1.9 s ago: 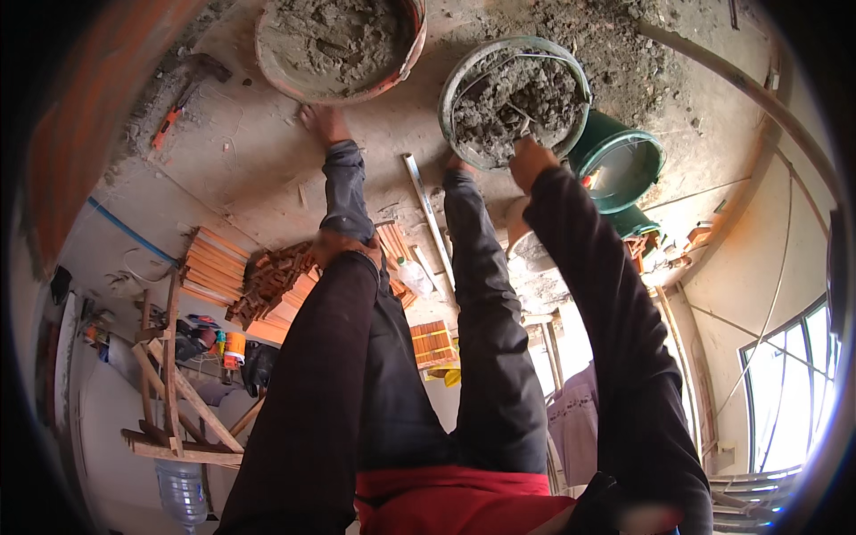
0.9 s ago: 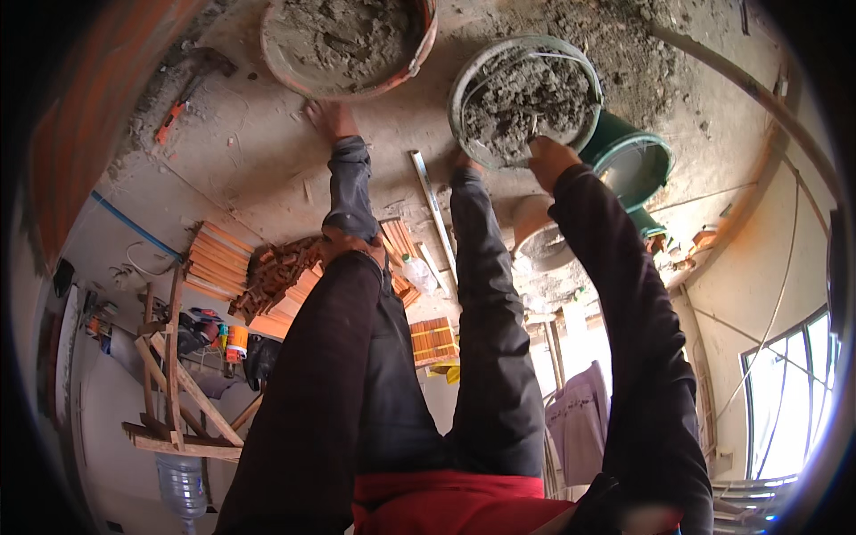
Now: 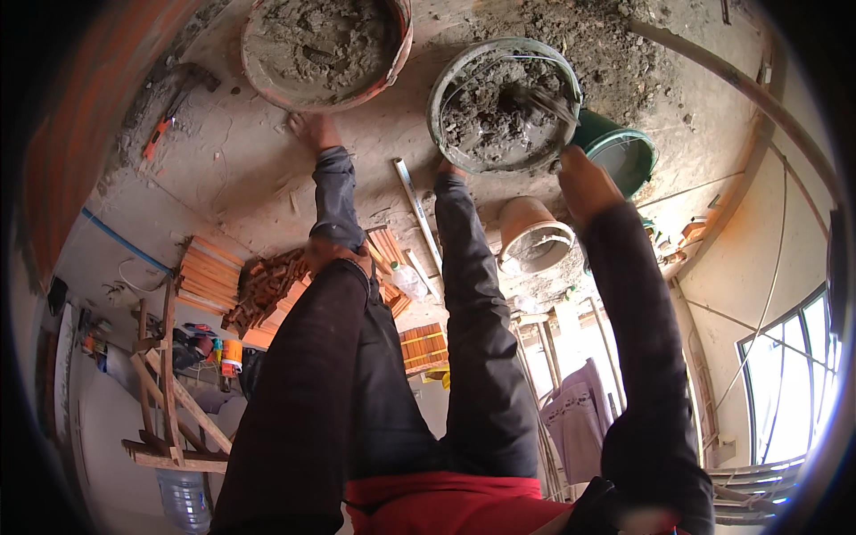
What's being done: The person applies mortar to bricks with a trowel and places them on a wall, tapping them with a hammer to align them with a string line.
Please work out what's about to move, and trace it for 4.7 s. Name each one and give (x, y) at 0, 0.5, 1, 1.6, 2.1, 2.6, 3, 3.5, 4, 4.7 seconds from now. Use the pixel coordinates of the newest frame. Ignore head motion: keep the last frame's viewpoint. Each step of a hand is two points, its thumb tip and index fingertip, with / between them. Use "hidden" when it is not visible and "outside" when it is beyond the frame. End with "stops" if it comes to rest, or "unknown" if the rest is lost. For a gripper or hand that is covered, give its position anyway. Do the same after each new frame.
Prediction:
steel trowel with wooden handle: (562, 120) (526, 135) (523, 126) (512, 128) (518, 146) (513, 144) (498, 134) (492, 131) (510, 110) (526, 157)
right hand: (558, 170)/(559, 160) (516, 154)/(510, 161) (499, 168)/(504, 169) (500, 178)/(501, 172) (512, 188)/(506, 194) (505, 195)/(506, 190) (503, 174)/(503, 166) (511, 173)/(505, 162) (511, 146)/(506, 136) (537, 184)/(517, 179)

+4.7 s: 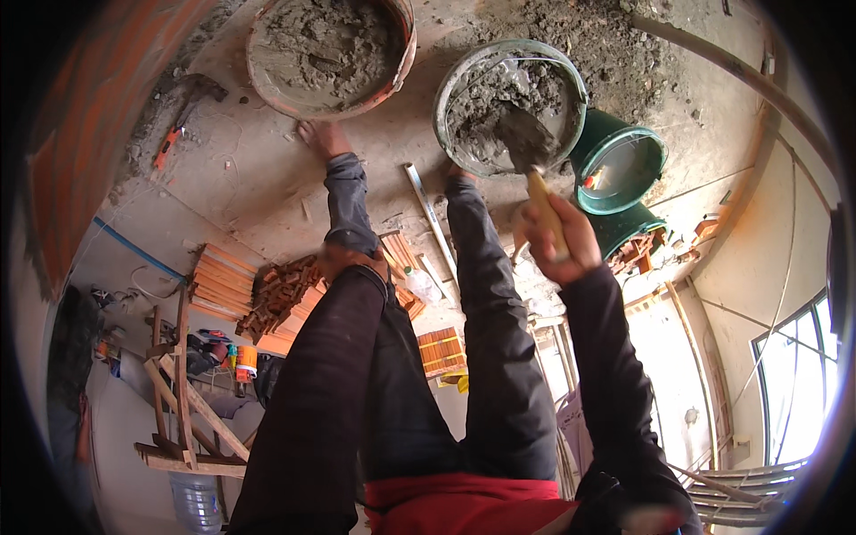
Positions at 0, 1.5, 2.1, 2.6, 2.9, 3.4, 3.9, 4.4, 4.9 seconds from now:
steel trowel with wooden handle: (531, 158) (519, 144) (514, 131) (492, 127) (504, 127) (515, 123) (501, 122) (475, 129) (510, 162)
left hand: (325, 112)/(316, 107) (403, 347)/(350, 307) (363, 320)/(319, 272) (346, 318)/(301, 265) (354, 318)/(316, 267) (356, 320)/(315, 268) (346, 316)/(302, 266) (341, 320)/(295, 270) (336, 323)/(293, 276)
right hand: (543, 184)/(522, 181) (508, 173)/(509, 175) (486, 140)/(476, 156) (475, 159)/(466, 164) (493, 130)/(481, 132) (479, 144)/(479, 142) (478, 142)/(464, 149) (461, 168)/(455, 170) (493, 207)/(490, 198)

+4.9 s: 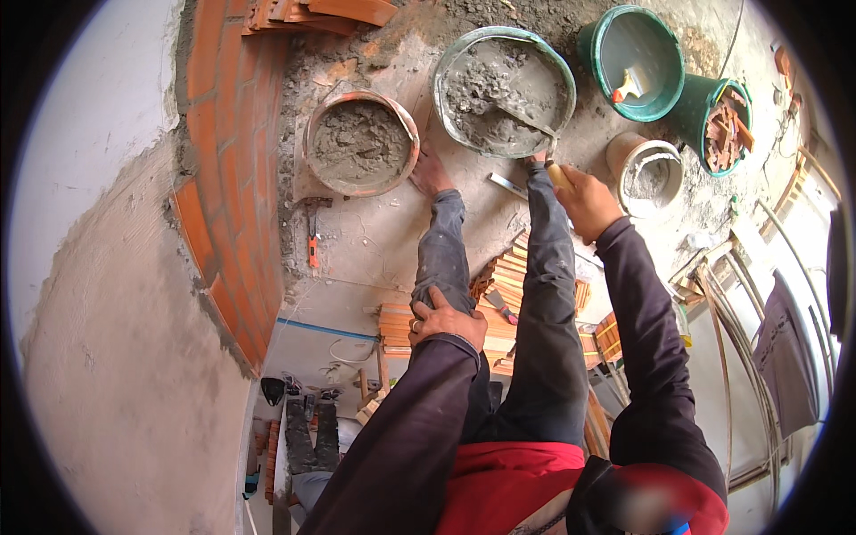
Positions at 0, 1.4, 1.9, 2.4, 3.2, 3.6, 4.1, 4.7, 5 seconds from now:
steel trowel with wooden handle: (542, 132) (542, 132) (518, 110) (530, 114) (557, 143) (543, 142) (550, 170) (539, 138) (541, 159)
left hand: (469, 317)/(427, 293) (478, 317)/(437, 290) (487, 314)/(448, 282) (478, 313)/(438, 284) (461, 314)/(421, 285) (459, 332)/(421, 303) (478, 342)/(437, 313) (483, 339)/(444, 311) (483, 339)/(444, 312)
right hand: (548, 177)/(549, 169) (538, 170)/(541, 163) (519, 134)/(516, 140) (512, 144)/(515, 151) (558, 213)/(556, 211) (550, 192)/(558, 181) (565, 189)/(569, 183) (547, 176)/(547, 173) (553, 194)/(558, 195)

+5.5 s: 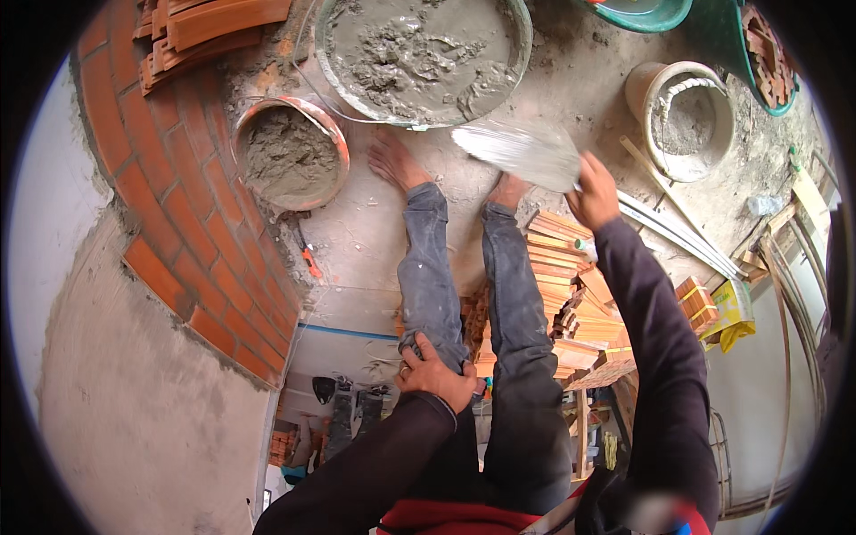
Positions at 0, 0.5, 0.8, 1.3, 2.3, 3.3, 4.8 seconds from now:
steel trowel with wooden handle: (542, 160) (514, 109) (564, 163) (526, 122) (579, 170) (675, 137) (643, 158)
left hand: (465, 367)/(413, 337) (462, 371)/(411, 339) (463, 368)/(412, 336) (464, 367)/(411, 335) (458, 368)/(408, 334) (455, 364)/(403, 331) (445, 358)/(396, 321)
right hand: (567, 178)/(570, 159) (543, 94)/(536, 89) (578, 187)/(580, 174) (550, 160)/(560, 163) (576, 207)/(581, 199) (666, 150)/(667, 163) (627, 223)/(626, 227)

